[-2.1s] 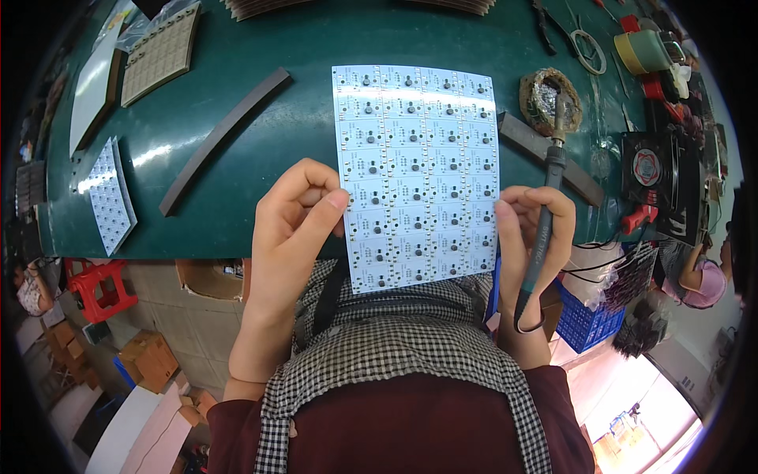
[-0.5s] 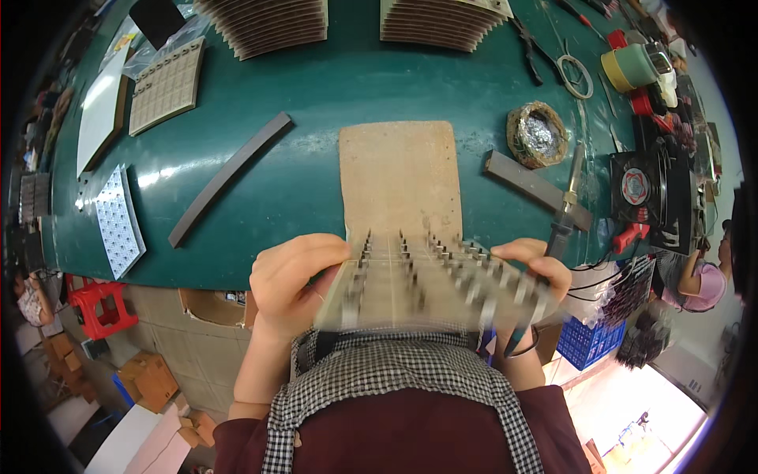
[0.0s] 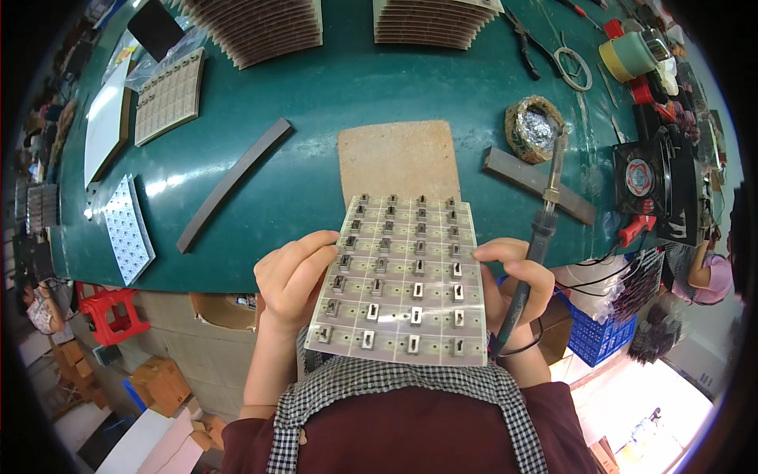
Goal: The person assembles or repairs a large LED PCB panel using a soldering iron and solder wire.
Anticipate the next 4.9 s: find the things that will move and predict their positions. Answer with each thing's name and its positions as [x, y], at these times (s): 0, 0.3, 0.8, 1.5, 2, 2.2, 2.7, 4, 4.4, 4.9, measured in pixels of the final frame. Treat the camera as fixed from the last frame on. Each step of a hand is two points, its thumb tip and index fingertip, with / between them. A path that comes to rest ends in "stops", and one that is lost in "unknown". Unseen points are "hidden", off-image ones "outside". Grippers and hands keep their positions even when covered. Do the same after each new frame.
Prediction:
large LED PCB panel: [402, 277] [382, 282] [376, 285] [383, 285] [362, 281] [354, 279] [392, 304] [396, 221] stops
soldering iron: [540, 237] [534, 236] [524, 220] [513, 221] [503, 209] [499, 204] [529, 215] [481, 311] [475, 306] [471, 307]
left hand: [338, 257]/[332, 246] [329, 256]/[315, 242] [329, 256]/[312, 242] [361, 246]/[369, 225] [350, 258]/[349, 228] [342, 254]/[342, 224] [366, 271]/[368, 248] [389, 262]/[394, 247] stops
right hand: [474, 263]/[507, 262] [457, 269]/[493, 267] [462, 246]/[487, 241] [456, 244]/[478, 239] [444, 242]/[472, 226] [441, 236]/[466, 219] [468, 241]/[496, 233] [485, 341]/[493, 304] [476, 312]/[476, 294] [472, 316]/[469, 299]

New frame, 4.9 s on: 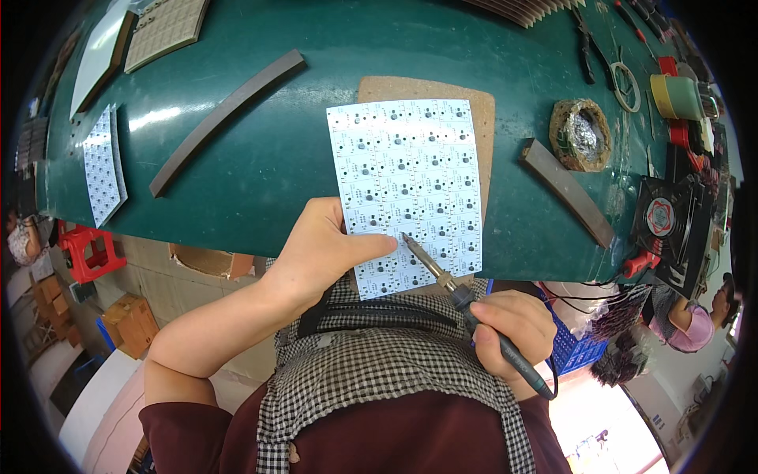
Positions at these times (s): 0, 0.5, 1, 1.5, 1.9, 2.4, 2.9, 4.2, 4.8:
large LED PCB panel: [409, 197] [408, 197] [407, 196] [406, 196] [404, 194] [418, 326] [372, 338] [374, 196] [381, 221]
soldering iron: [476, 313] [477, 321] [473, 319] [470, 321] [601, 267] [557, 257] [528, 281] [580, 271] [492, 353]
left hand: [393, 241]/[402, 223] [391, 240]/[400, 225] [391, 243]/[399, 221] [390, 245]/[398, 220] [380, 254]/[387, 228] [376, 287]/[388, 255] [366, 289]/[374, 257] [386, 272]/[376, 212] [390, 291]/[387, 236]
right hand: [474, 322]/[477, 304] [475, 329]/[478, 313] [473, 327]/[474, 311] [472, 332]/[473, 315] [576, 278]/[603, 264] [501, 275]/[523, 261] [472, 296]/[480, 296] [540, 290]/[575, 247] [500, 376]/[506, 351]

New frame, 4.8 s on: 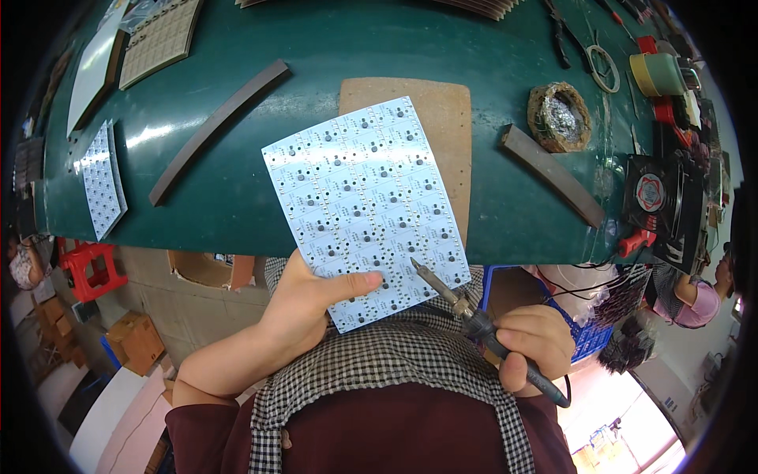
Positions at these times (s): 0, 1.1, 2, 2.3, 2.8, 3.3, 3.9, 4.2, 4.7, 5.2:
large LED PCB panel: [368, 213] hidden [365, 209] [391, 314] [352, 342] [340, 347] [351, 325] [339, 317] [345, 303] [339, 296]
soldering iron: [487, 334] [478, 328] [473, 332] [558, 260] [520, 271] [519, 275] [512, 242] [509, 242] [506, 226] [506, 222]
right hand: [497, 357]/[501, 332] [480, 348]/[487, 326] [484, 363]/[493, 336] [512, 297]/[550, 258] [461, 289]/[482, 295] [444, 313]/[457, 317] [451, 265]/[473, 249] [446, 268]/[468, 254] [453, 252]/[474, 223] [450, 248]/[476, 219]

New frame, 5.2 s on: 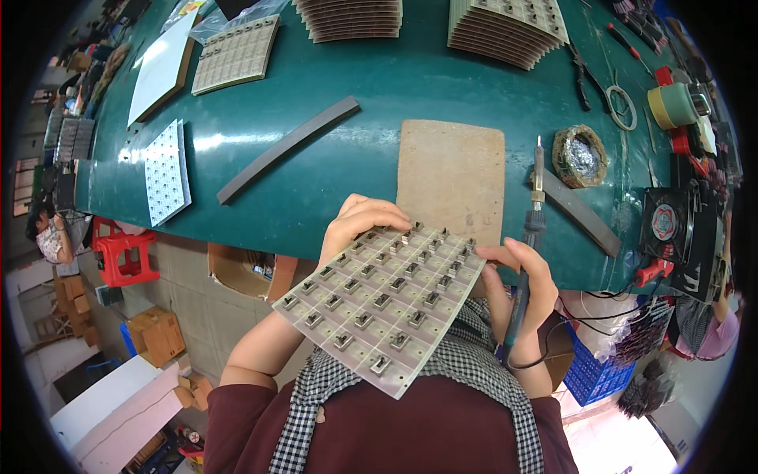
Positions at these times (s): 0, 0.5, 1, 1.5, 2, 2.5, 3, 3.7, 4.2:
large LED PCB panel: [387, 299] [370, 305] [405, 215] [422, 239] [422, 242] [423, 242] [423, 243] [422, 236] [437, 303]
soldering iron: [529, 243] [529, 246] [535, 250] [525, 327] [516, 332] [513, 329] [513, 332] [589, 325] [538, 265]
left hand: [400, 256]/[406, 228] [391, 260]/[401, 231] [406, 260]/[391, 209] [423, 286]/[421, 241] [428, 287]/[423, 238] [429, 287]/[424, 240] [429, 289]/[422, 240] [426, 285]/[420, 236] [425, 297]/[443, 265]
right hand: [483, 266]/[505, 238] [473, 273]/[498, 251] [496, 269]/[523, 235] [520, 363]/[532, 327] [517, 347]/[524, 324] [515, 343]/[522, 321] [512, 349]/[520, 326] [550, 371]/[575, 323] [502, 281]/[510, 271]

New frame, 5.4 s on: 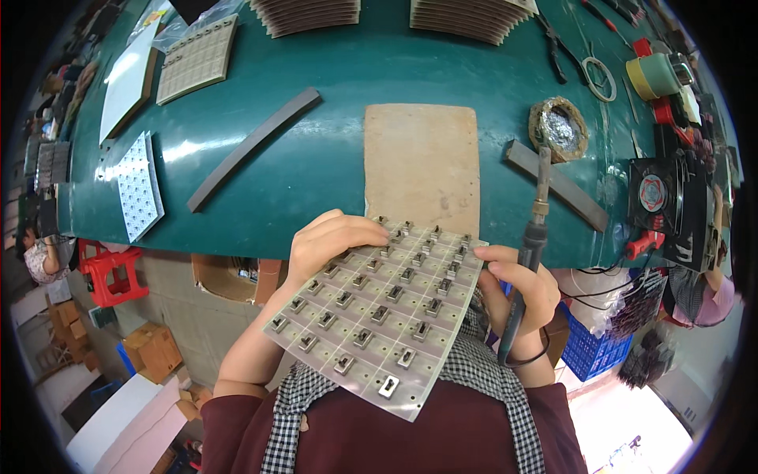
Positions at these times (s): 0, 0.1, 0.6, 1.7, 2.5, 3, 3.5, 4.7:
large LED PCB panel: [384, 308] [379, 304] [366, 290] [377, 288] [397, 283] [400, 274] [387, 282] [391, 267]
soldering iron: [531, 251] [533, 245] [524, 236] [527, 233] [528, 230] [523, 229] [519, 234] [516, 222]
left hand: [377, 269]/[381, 239] [375, 265]/[380, 236] [367, 260]/[373, 227] [374, 255]/[378, 228] [382, 248]/[385, 228] [369, 230]/[367, 189] [369, 230]/[362, 192] [364, 221]/[366, 199]
right hand: [476, 269]/[495, 265] [476, 268]/[496, 260] [461, 261]/[485, 250] [469, 255]/[490, 247] [481, 246]/[496, 236] [480, 241]/[493, 231] [467, 247]/[488, 234] [474, 232]/[484, 222]

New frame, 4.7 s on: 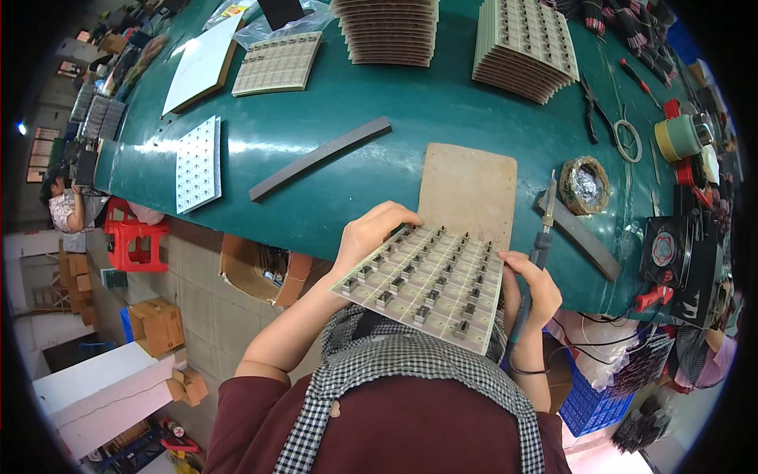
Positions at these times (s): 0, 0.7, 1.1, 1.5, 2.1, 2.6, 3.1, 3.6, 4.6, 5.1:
large LED PCB panel: [426, 284] [440, 274] [412, 286] [392, 280] [383, 271] [397, 286] [384, 291] [432, 273] [442, 305] [433, 321]
soldering iron: [538, 261] [535, 261] [529, 266] [523, 258] [519, 254] [524, 258] [541, 272] [582, 289] [604, 328] [588, 328]
left hand: [410, 242]/[415, 223] [415, 245]/[421, 224] [404, 244]/[408, 223] [395, 251]/[401, 218] [397, 249]/[400, 218] [398, 248]/[405, 223] [400, 257]/[413, 232] [368, 199]/[371, 188] [480, 291]/[490, 289] [474, 302]/[486, 301]
right hand: [501, 265]/[511, 256] [503, 267]/[508, 262] [490, 271]/[506, 262] [481, 266]/[499, 253] [481, 265]/[496, 251] [489, 268]/[500, 256] [488, 289]/[512, 279] [510, 303]/[539, 306] [644, 369]/[624, 310] [598, 337]/[595, 319]

